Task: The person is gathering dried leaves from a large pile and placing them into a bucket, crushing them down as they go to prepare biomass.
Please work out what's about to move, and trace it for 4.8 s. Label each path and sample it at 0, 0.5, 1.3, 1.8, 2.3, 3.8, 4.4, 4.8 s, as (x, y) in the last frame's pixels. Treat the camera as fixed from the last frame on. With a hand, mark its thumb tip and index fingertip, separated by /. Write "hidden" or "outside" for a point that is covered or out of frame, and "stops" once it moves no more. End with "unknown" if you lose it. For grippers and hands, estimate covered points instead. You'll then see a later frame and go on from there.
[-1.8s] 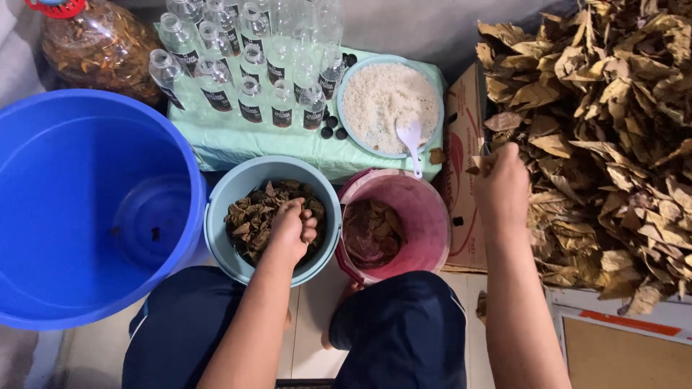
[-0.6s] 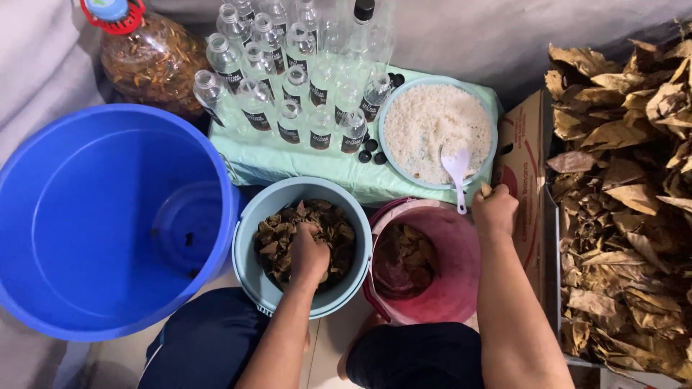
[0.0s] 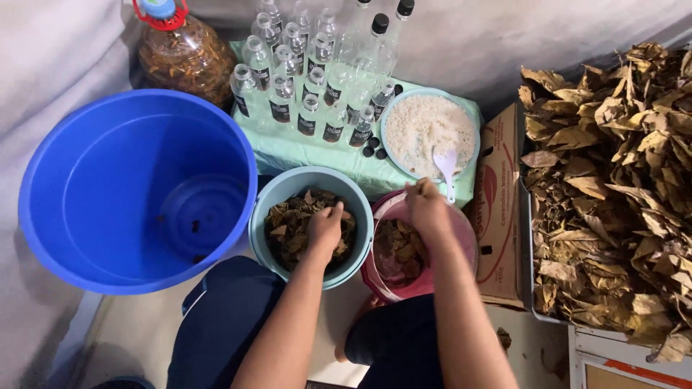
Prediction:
small brown leaf piece: (412, 187) (339, 218) (330, 219) hidden hidden hidden hidden hidden
small orange-brown leaf scrap: (412, 188) (339, 218) hidden hidden hidden hidden hidden hidden
left hand: (336, 205)/(348, 219) (336, 194)/(328, 207) (296, 176)/(313, 204) (334, 211)/(334, 185) (309, 183)/(310, 178) (298, 184)/(301, 186) (334, 199)/(344, 206) (319, 214)/(317, 211)
right hand: (409, 189)/(409, 197) (336, 224)/(336, 210) (339, 219)/(333, 212) (348, 200)/(338, 211) (331, 203)/(319, 205) (323, 214)/(314, 196) (344, 206)/(335, 206) (334, 221)/(343, 202)

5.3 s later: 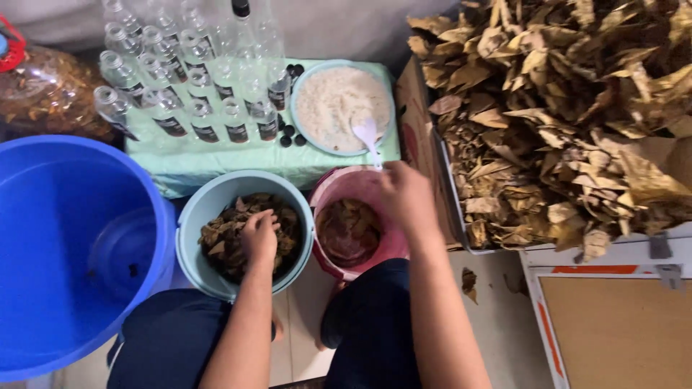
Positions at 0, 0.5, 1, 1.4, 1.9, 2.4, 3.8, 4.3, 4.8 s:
pointed tan dried leaf: (489, 119) (489, 119) (489, 119) (506, 129) (348, 152) (274, 195) hidden hidden hidden
pinkish-brown oval dried leaf: (446, 105) (446, 105) (446, 105) (446, 105) (446, 105) (446, 105) (464, 103) (364, 157) (282, 225)
left hand: (268, 215)/(273, 212) (277, 220)/(282, 216) (279, 216)/(283, 212) (280, 215)/(284, 210) (288, 191)/(295, 188) (257, 204)/(255, 209) (289, 233)/(292, 225) (306, 192)/(308, 205) (265, 202)/(278, 205)
right hand: (381, 176)/(386, 166) (497, 145)/(515, 134) (510, 132)/(511, 128) (508, 147)/(510, 142) (340, 185)/(347, 176) (285, 226)/(288, 216) (460, 120)/(465, 113) (365, 186)/(370, 180) (283, 239)/(279, 230)

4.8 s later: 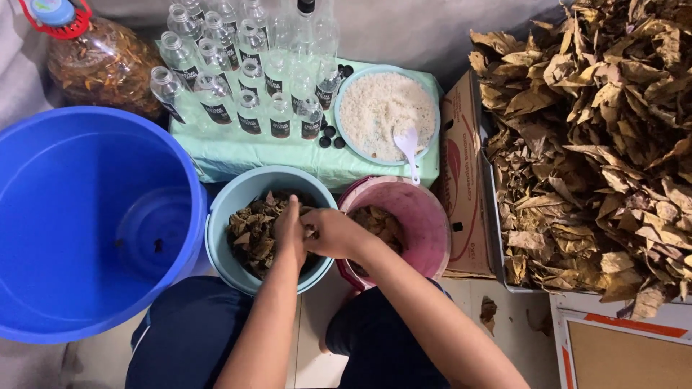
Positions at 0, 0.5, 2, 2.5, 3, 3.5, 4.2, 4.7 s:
handful of brown leaf fragments: hidden hidden hidden hidden hidden (520, 247) (534, 237) (521, 225)
left hand: (292, 201)/(304, 206) (271, 186)/(298, 205) (282, 196)/(274, 196) (299, 206)/(299, 207) (291, 204)/(287, 204) (295, 212)/(295, 208) (295, 211)/(295, 207) (293, 210)/(287, 207)
right hand: (307, 244)/(304, 234) (298, 195)/(295, 188) (300, 205)/(295, 205) (298, 215)/(303, 207) (337, 199)/(346, 187) (502, 272)/(527, 244) (529, 243)/(539, 248) (513, 230)/(532, 214)

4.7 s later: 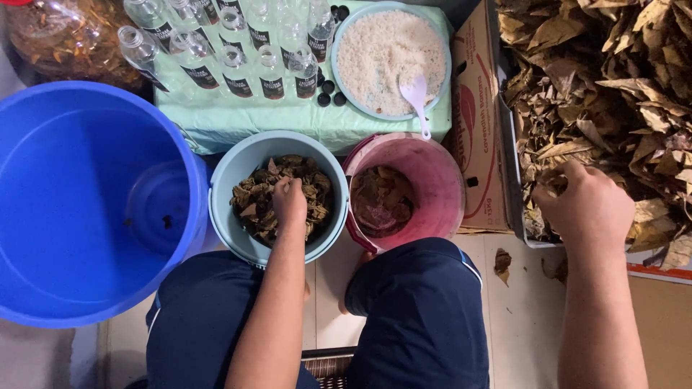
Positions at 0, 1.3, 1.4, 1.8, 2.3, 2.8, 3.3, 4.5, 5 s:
handful of brown leaf fragments: (555, 184) (304, 199) (300, 199) (299, 196) (291, 176) hidden hidden hidden hidden
left hand: (297, 181)/(291, 178) (296, 166)/(308, 175) (284, 172)/(302, 179) (270, 172)/(289, 187) (301, 175)/(295, 157) (259, 178)/(258, 175) (282, 178)/(291, 179) (287, 191)/(289, 188) (286, 197)/(280, 194)
right hand: (546, 190)/(569, 170) (300, 204)/(296, 211) (299, 209)/(286, 194) (298, 189)/(288, 185) (292, 175)/(289, 158) (271, 184)/(259, 179) (296, 184)/(285, 197) (361, 157)/(368, 145) (555, 192)/(589, 177)

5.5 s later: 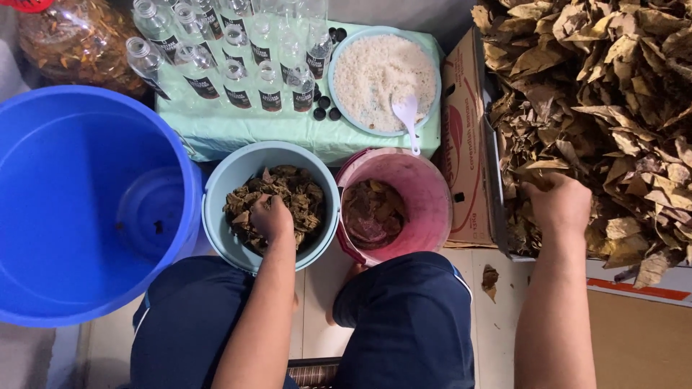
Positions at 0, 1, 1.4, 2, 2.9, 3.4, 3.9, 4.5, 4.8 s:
bunch of yellow-brown dried leaves: (538, 182) (308, 195) (285, 201) (287, 198) hidden hidden (300, 212) hidden hidden
left hand: (276, 200)/(268, 196) (287, 165)/(313, 165) (279, 179)/(292, 181) (278, 186)/(282, 182) (261, 174)/(263, 166) (290, 181)/(286, 167) (273, 191)/(286, 202) (278, 197)/(285, 194) (291, 201)/(295, 199)
right hand: (529, 189)/(538, 184) (312, 202)/(308, 195) (281, 209)/(271, 204) (279, 186)/(270, 185) (274, 197)/(265, 190) (299, 181)/(288, 170) (308, 190)/(305, 185) (324, 168)/(327, 163) (499, 182)/(515, 171)

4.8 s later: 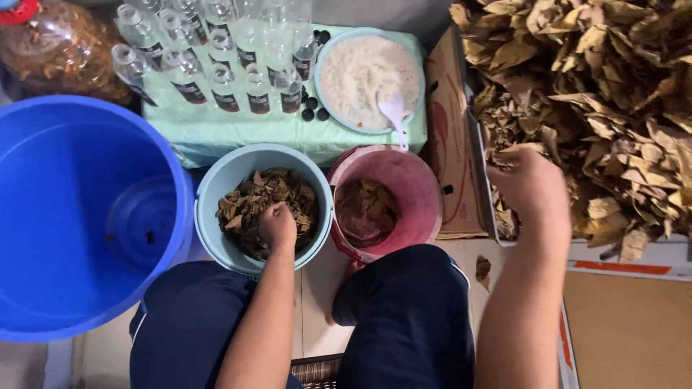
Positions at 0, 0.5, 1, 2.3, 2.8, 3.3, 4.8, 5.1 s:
clump of dark dried leaves: hidden (555, 183) (568, 169) (551, 149) (388, 154) (293, 199) hidden hidden
left hand: (281, 205)/(285, 203) (282, 211)/(286, 206) (283, 211)/(287, 205) (289, 208)/(291, 205) (283, 200)/(288, 197) (280, 192)/(290, 189) (293, 184)/(306, 194) (272, 175)/(284, 190)
right hand: (486, 176)/(501, 165) (541, 193)/(556, 181) (564, 164)/(573, 182) (552, 170)/(560, 166) (394, 148)/(389, 136) (300, 195)/(289, 196) (298, 183)/(296, 163) (291, 184)/(283, 171)

